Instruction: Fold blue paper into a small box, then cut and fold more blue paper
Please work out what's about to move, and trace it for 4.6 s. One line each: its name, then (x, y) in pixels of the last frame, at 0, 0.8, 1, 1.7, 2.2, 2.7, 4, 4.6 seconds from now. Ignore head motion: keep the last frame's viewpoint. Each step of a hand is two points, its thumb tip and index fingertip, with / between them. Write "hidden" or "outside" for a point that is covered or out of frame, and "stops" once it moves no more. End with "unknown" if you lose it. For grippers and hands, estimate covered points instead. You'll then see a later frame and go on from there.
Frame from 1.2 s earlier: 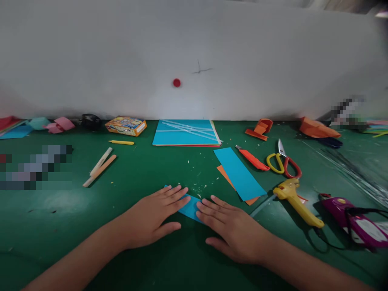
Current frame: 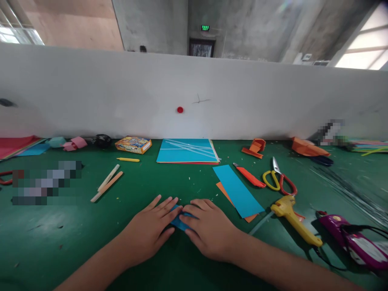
folded blue origami paper: (179, 221) (189, 222) (187, 222) (188, 223) (186, 217) (182, 217) (188, 220) (191, 214)
left hand: (172, 228)/(184, 210) (173, 222)/(184, 208) (172, 222)/(184, 207) (170, 222)/(183, 208) (170, 222)/(180, 206) (173, 223)/(181, 206) (169, 220)/(172, 190) (165, 215)/(169, 213)
right hand: (185, 231)/(179, 218) (209, 242)/(195, 226) (209, 242)/(195, 226) (209, 243)/(195, 226) (210, 232)/(192, 219) (195, 225)/(186, 216) (205, 213)/(195, 198) (206, 210)/(199, 194)

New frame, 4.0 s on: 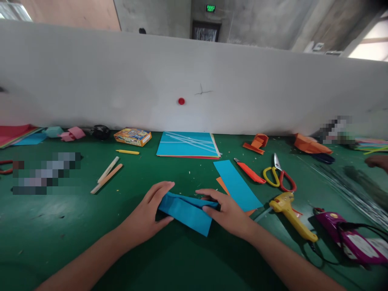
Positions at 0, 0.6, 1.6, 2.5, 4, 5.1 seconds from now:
left hand: (168, 212)/(172, 184) (164, 207)/(169, 206) (175, 225)/(182, 226) (181, 224)/(182, 219) (154, 200)/(149, 206) (181, 223)/(184, 221)
right hand: (203, 207)/(194, 192) (205, 204)/(199, 188) (200, 213)/(185, 208) (221, 208)/(216, 212) (215, 215)/(214, 216) (203, 241)/(196, 226)

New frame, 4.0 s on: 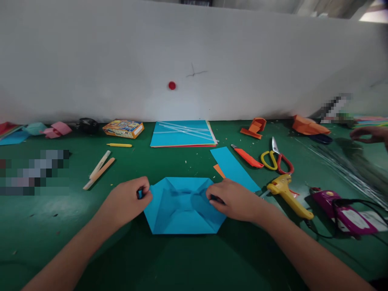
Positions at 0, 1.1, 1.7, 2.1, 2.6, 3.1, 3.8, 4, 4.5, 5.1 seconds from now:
folded blue origami paper: (184, 205) (187, 195) (187, 194) (187, 193) (186, 194) (186, 190) (185, 199) (184, 200) (191, 213) (199, 245)
left hand: (150, 192)/(144, 198) (178, 213)/(181, 210) (166, 201)/(176, 200) (172, 224)/(182, 203) (166, 241)/(173, 205) (162, 238)/(169, 206) (157, 222)/(166, 211) (162, 202)/(166, 197) (179, 204)/(176, 201) (186, 228)/(198, 218)
right hand: (212, 202)/(211, 204) (201, 228)/(194, 214) (202, 198)/(196, 192) (202, 195)/(200, 191) (204, 196)/(204, 192) (179, 239)/(170, 210) (215, 232)/(204, 204) (214, 206)/(204, 192) (221, 223)/(205, 223) (211, 224)/(197, 212)

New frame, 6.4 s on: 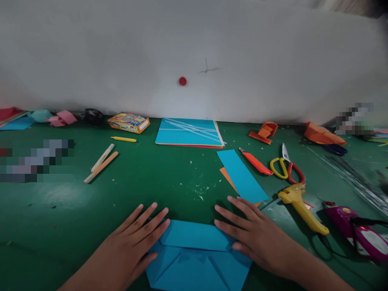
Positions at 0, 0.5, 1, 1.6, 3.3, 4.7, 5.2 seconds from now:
folded blue origami paper: (196, 254) (196, 247) (197, 250) (179, 228) (196, 224) (210, 241) (210, 241)
left hand: (158, 249)/(174, 224) (155, 245)/(171, 222) (153, 248)/(168, 221) (148, 199)/(153, 189) (188, 176)/(173, 184) (202, 204)/(206, 201) (196, 198)/(193, 197)
right hand: (232, 246)/(214, 223) (240, 243)/(222, 222) (251, 240)/(233, 227) (206, 244)/(185, 208) (211, 196)/(204, 193) (207, 199)/(209, 173) (207, 206)/(202, 181)

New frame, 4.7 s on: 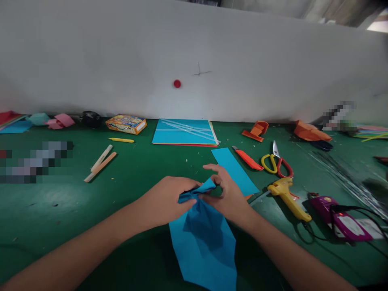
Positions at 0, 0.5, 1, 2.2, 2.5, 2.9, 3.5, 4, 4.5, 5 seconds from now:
folded blue origami paper: (202, 230) (203, 231) (203, 234) (197, 236) (188, 237) (197, 237) (202, 239) (204, 217) (199, 214) (195, 227)
left hand: (196, 197)/(200, 195) (190, 193)/(188, 193) (187, 202)/(201, 186) (180, 198)/(189, 160) (181, 195)/(190, 165) (185, 199)/(191, 198) (189, 197)/(188, 200) (185, 189)/(181, 189) (181, 183)/(184, 186) (185, 193)/(185, 194)
right hand: (201, 194)/(203, 170) (201, 200)/(197, 177) (198, 200)/(196, 195) (199, 198)/(203, 199) (201, 197)/(202, 195) (202, 197)/(208, 198) (200, 198)/(202, 204) (207, 182)/(211, 187) (203, 186)/(208, 191) (201, 197)/(201, 199)

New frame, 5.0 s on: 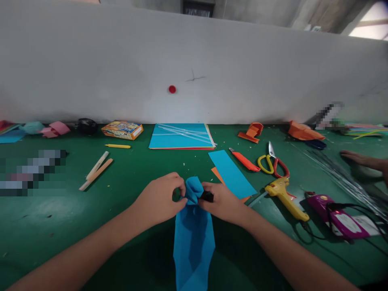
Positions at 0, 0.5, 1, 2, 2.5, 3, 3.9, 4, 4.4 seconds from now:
folded blue origami paper: (194, 233) (195, 232) (197, 234) (191, 246) (185, 236) (181, 229) (181, 228) (181, 227) (187, 229)
left hand: (183, 198)/(183, 199) (184, 204)/(190, 206) (184, 201)/(191, 203) (186, 205)/(186, 203) (183, 196)/(187, 195) (186, 191)/(189, 190) (182, 193)/(179, 198) (184, 192)/(184, 195) (188, 192)/(187, 193)
right hand: (199, 201)/(199, 203) (196, 202)/(200, 202) (196, 201)/(201, 201) (194, 208)/(191, 205) (194, 198)/(195, 198) (195, 193)/(199, 193) (195, 193)/(199, 195) (195, 192)/(199, 193) (198, 191)/(199, 191)

